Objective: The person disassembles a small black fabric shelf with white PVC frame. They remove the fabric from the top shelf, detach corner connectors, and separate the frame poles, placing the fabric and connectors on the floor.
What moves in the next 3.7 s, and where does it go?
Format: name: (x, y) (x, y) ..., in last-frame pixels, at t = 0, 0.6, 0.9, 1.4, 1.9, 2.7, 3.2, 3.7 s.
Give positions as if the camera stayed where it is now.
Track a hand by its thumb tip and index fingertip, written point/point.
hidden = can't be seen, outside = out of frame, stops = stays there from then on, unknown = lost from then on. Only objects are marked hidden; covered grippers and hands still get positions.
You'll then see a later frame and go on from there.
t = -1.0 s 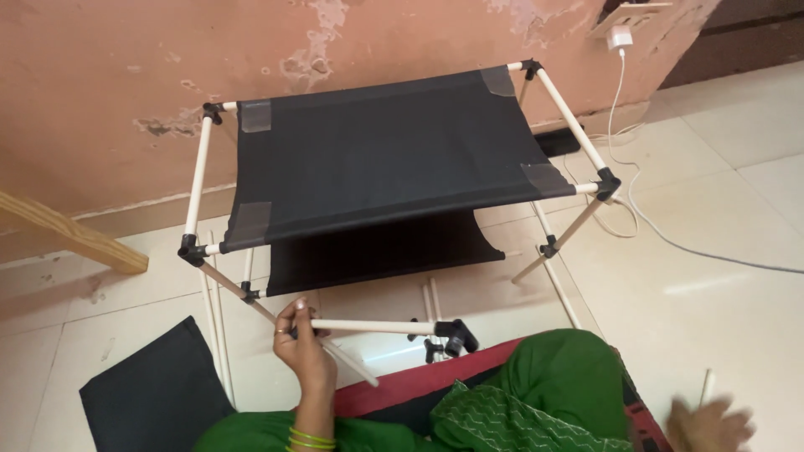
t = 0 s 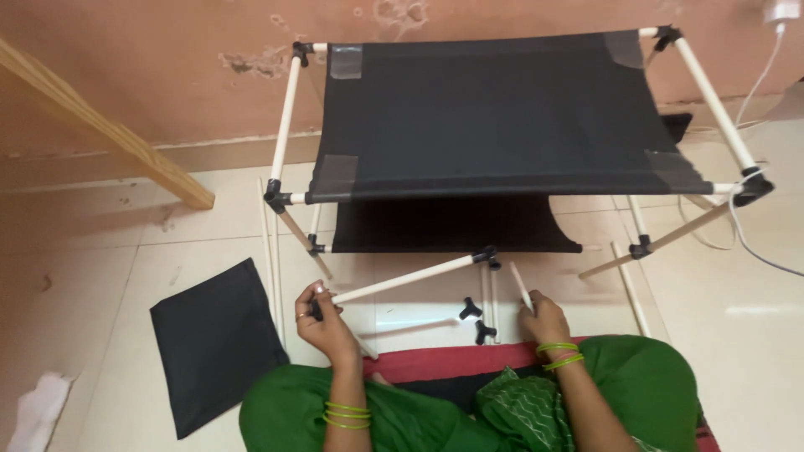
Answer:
white pole with black connectors on both ends: (404, 279) (408, 278) (407, 275) (422, 285) (433, 290) (438, 290) (451, 264) (448, 270)
short white pole: (524, 291) (494, 304) stops
left hand: (319, 287)/(320, 284) (326, 284)/(328, 281) (337, 285)/(322, 277) (358, 287)/(339, 274) (365, 287)/(352, 275) (367, 282)/(366, 286) (378, 249)/(378, 255) (379, 263)/(374, 263)
right hand: (522, 305)/(523, 296) (501, 311)/(506, 291) (501, 309)/(504, 292) (538, 284)/(521, 266) (528, 294)/(514, 283) (531, 295)/(518, 279) (541, 287)/(538, 260) (530, 290)/(529, 262)

